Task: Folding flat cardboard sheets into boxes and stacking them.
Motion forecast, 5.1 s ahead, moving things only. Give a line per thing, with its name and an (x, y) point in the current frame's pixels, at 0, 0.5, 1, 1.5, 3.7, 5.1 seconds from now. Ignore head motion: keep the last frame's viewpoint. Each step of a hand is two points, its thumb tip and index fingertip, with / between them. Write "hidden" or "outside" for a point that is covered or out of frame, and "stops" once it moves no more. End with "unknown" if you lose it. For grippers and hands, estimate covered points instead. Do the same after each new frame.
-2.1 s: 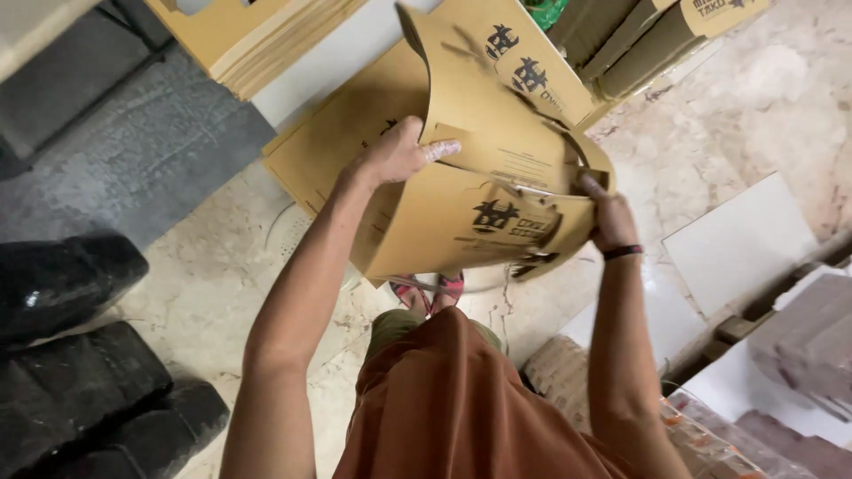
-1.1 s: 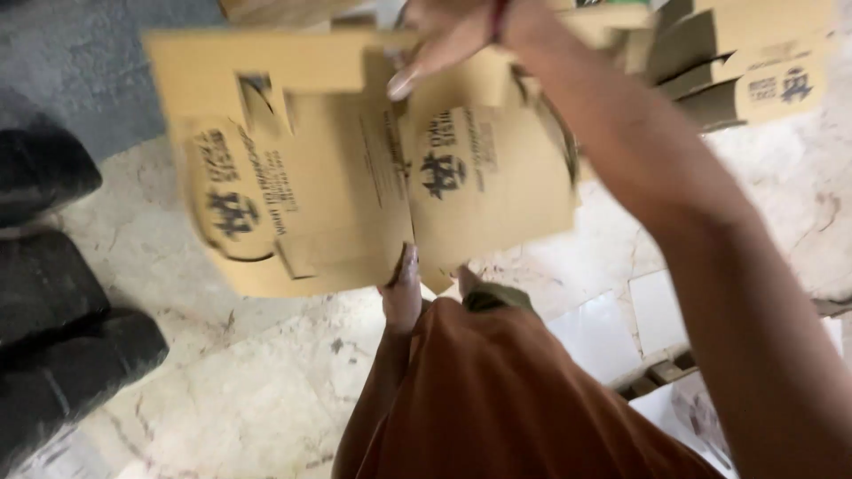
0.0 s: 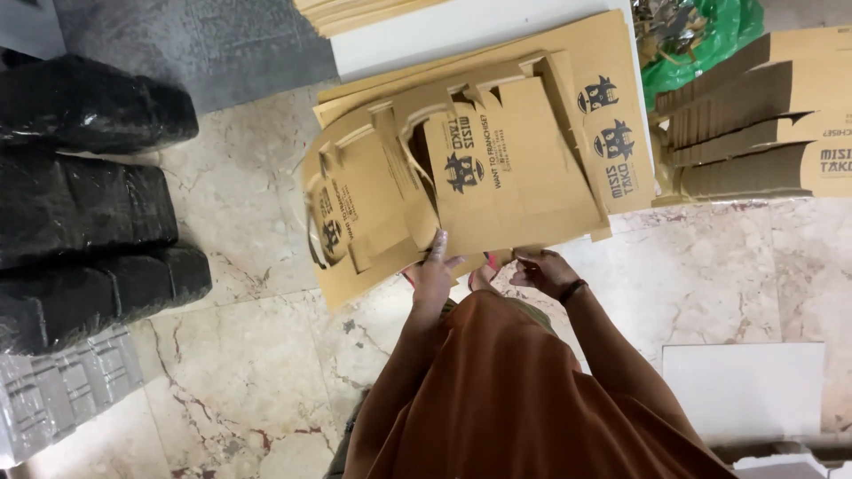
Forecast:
bunch of die-cut printed cardboard sheets: (446, 186) (438, 185) (418, 168) (417, 172) hidden (436, 187)
bunch of printed cardboard box blanks: hidden hidden (585, 192) (590, 204) outside (832, 141)
left hand: (439, 236)/(431, 234) (446, 236)/(448, 235) (410, 212)/(401, 203) (403, 202)/(399, 194) unknown
right hand: (516, 257)/(514, 256) (519, 255)/(524, 264) (511, 264)/(505, 267) (520, 260)/(513, 264) outside (504, 200)/(513, 168)

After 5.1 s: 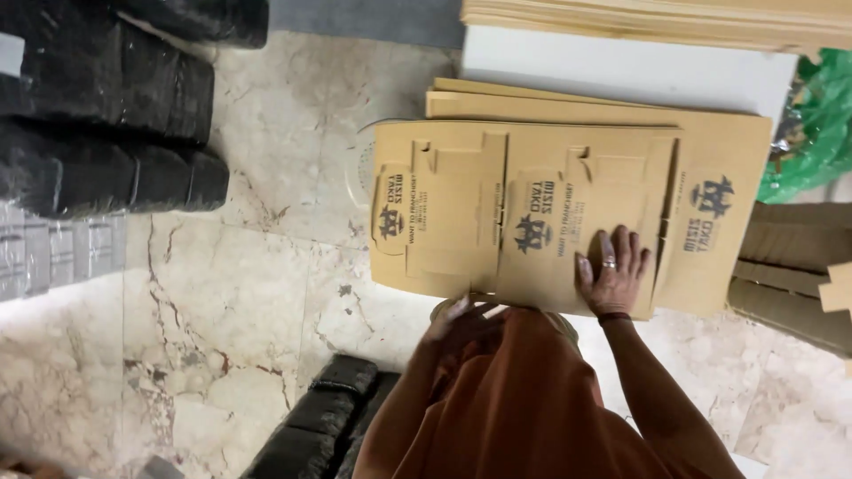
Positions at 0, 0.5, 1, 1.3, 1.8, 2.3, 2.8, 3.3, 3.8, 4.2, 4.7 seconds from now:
bunch of die-cut printed cardboard sheets: (516, 216) (509, 209) (495, 217) (523, 216) (600, 203) (581, 205) (580, 199) (574, 195) (579, 186) (589, 198) (580, 192)
left hand: (472, 289)/(487, 285) (366, 206)/(390, 214) (391, 244)/(390, 242) (419, 264)/(427, 253) (402, 213)/(407, 192) (436, 211)/(411, 197) (448, 217)/(409, 192) (610, 160)/(651, 88) (604, 143)/(655, 80) (607, 138)/(643, 91) (669, 285)/(702, 269)
right hand: (579, 254)/(602, 227) (613, 258)/(651, 242) (636, 277)/(666, 282) (651, 280)/(643, 277) (770, 298)/(765, 316) (709, 282)/(714, 284) (716, 273)/(722, 278) (726, 235)/(748, 236) (723, 248)/(733, 260) (728, 273)/(732, 276) unknown

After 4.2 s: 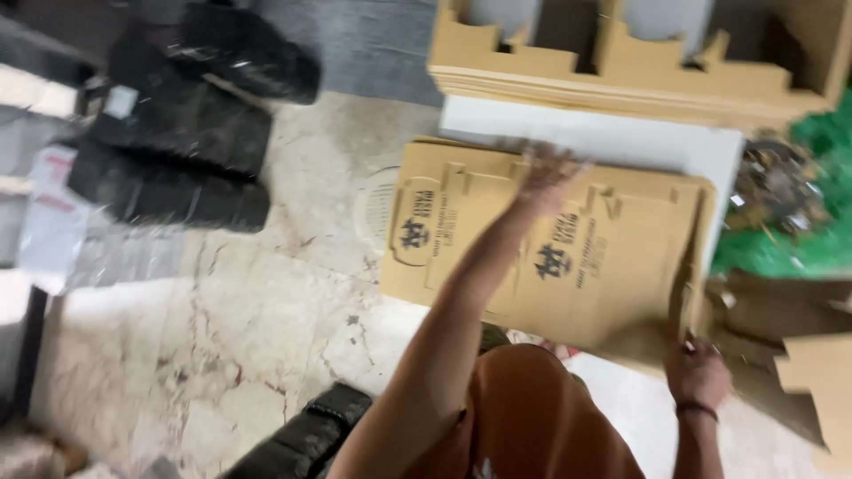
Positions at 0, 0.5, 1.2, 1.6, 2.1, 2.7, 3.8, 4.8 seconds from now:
bunch of die-cut printed cardboard sheets: (539, 250) (529, 244) (516, 235) (514, 233) (545, 237) (545, 237) (545, 237) (539, 232)
bunch of printed cardboard box blanks: (821, 386) (821, 386) (821, 386) (821, 386) outside outside outside outside
left hand: (562, 200)/(592, 162) (619, 344)/(650, 332) (613, 389)/(615, 389) (634, 347)/(632, 335) (791, 351)/(802, 324) (827, 312)/outside (757, 245)/(800, 228) (661, 305)/(675, 323)

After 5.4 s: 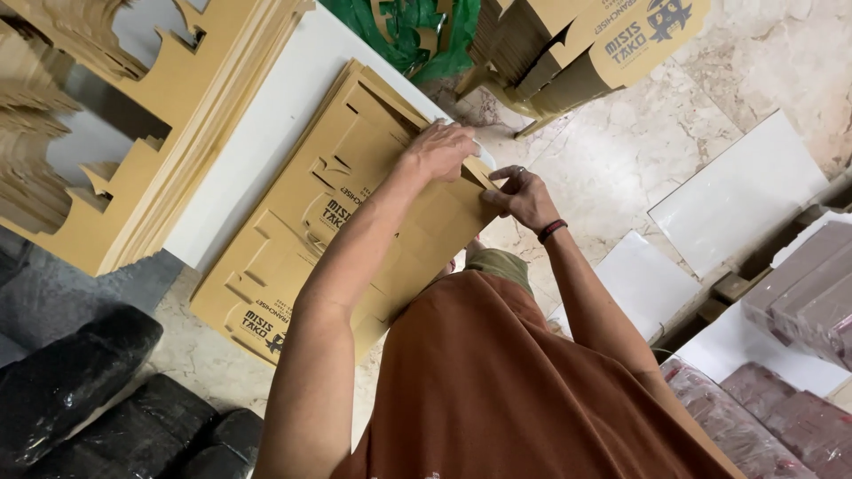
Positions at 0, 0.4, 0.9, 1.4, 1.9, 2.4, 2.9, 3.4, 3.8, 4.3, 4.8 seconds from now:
bunch of die-cut printed cardboard sheets: (339, 224) (343, 229) (338, 229) (328, 234) (328, 238) (333, 245) (326, 237) (333, 238) (348, 239) (343, 250) (344, 246)
left hand: (457, 156)/(468, 159) (463, 171)/(466, 175) (431, 166)/(467, 141) (464, 204)/(460, 174) (472, 189)/(460, 152) (424, 212)/(424, 185) (418, 234)/(441, 208) (419, 243)/(444, 222) (437, 248)/(450, 211) (412, 254)/(444, 214) (405, 240)/(435, 202)
right hand: (483, 194)/(493, 183) (480, 195)/(488, 168) (472, 196)/(480, 188) (480, 188)/(484, 184) (472, 204)/(481, 204) (484, 181)/(488, 190) (439, 227)/(452, 243) (449, 242)/(456, 260) (474, 245)/(475, 270) (426, 256)/(442, 279) (420, 254)/(436, 275)

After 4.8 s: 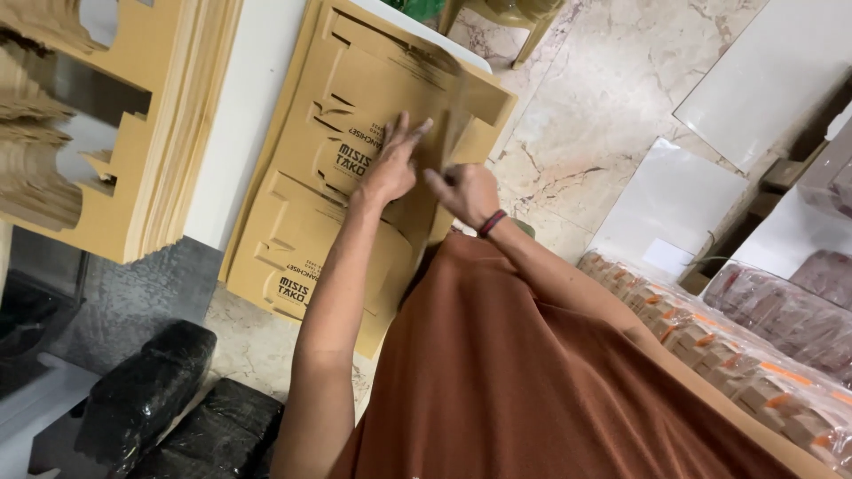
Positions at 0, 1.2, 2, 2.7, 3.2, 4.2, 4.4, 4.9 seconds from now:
bunch of die-cut printed cardboard sheets: (349, 189) (340, 198) (341, 201) (330, 202) (334, 205) (329, 229) (323, 242) (332, 234)
bunch of printed cardboard box blanks: hidden hidden hidden hidden hidden (380, 117) (362, 133) (429, 102)
left hand: (408, 167)/(430, 118) (427, 168)/(435, 118) (415, 163)/(434, 121) (431, 218)/(403, 153) (416, 224)/(394, 180) (294, 226)/(327, 219) (281, 238)/(325, 229) (314, 206)/(330, 197)
right hand: (425, 175)/(447, 196) (431, 172)/(435, 186) (415, 171)/(423, 189) (406, 181)/(414, 183) (461, 158)/(464, 164) (456, 99)/(466, 63) (415, 91)/(436, 80) (518, 82)/(514, 73)

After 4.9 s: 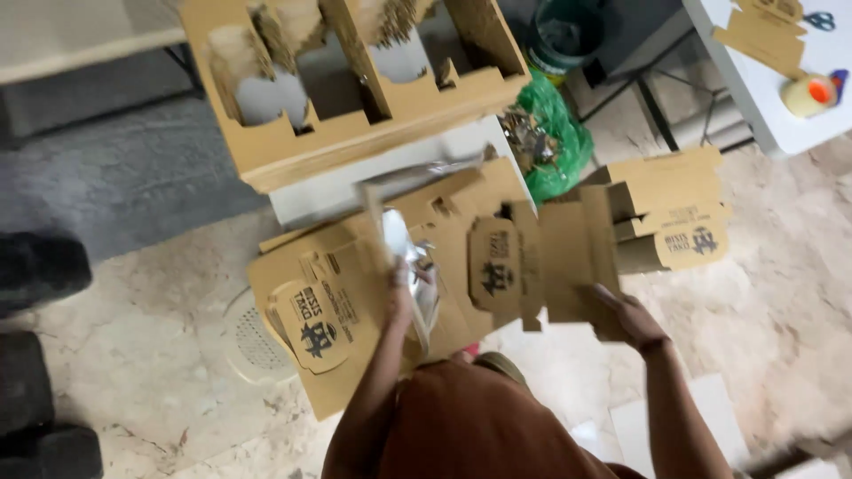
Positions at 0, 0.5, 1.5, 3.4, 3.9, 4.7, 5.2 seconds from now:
bunch of die-cut printed cardboard sheets: (379, 286) (405, 267) (412, 261) stops
bunch of printed cardboard box blanks: (549, 263) outside (735, 169) (653, 210) stops
left hand: (404, 257)/(417, 261) (533, 311)/(511, 267) (645, 243)/(627, 208) (421, 423)/(411, 402) (387, 406)/(367, 390) (296, 380)/(288, 373) (324, 371)/(304, 368)
right hand: (596, 296)/(591, 290) outside/(842, 312) (719, 199)/(724, 173) unknown

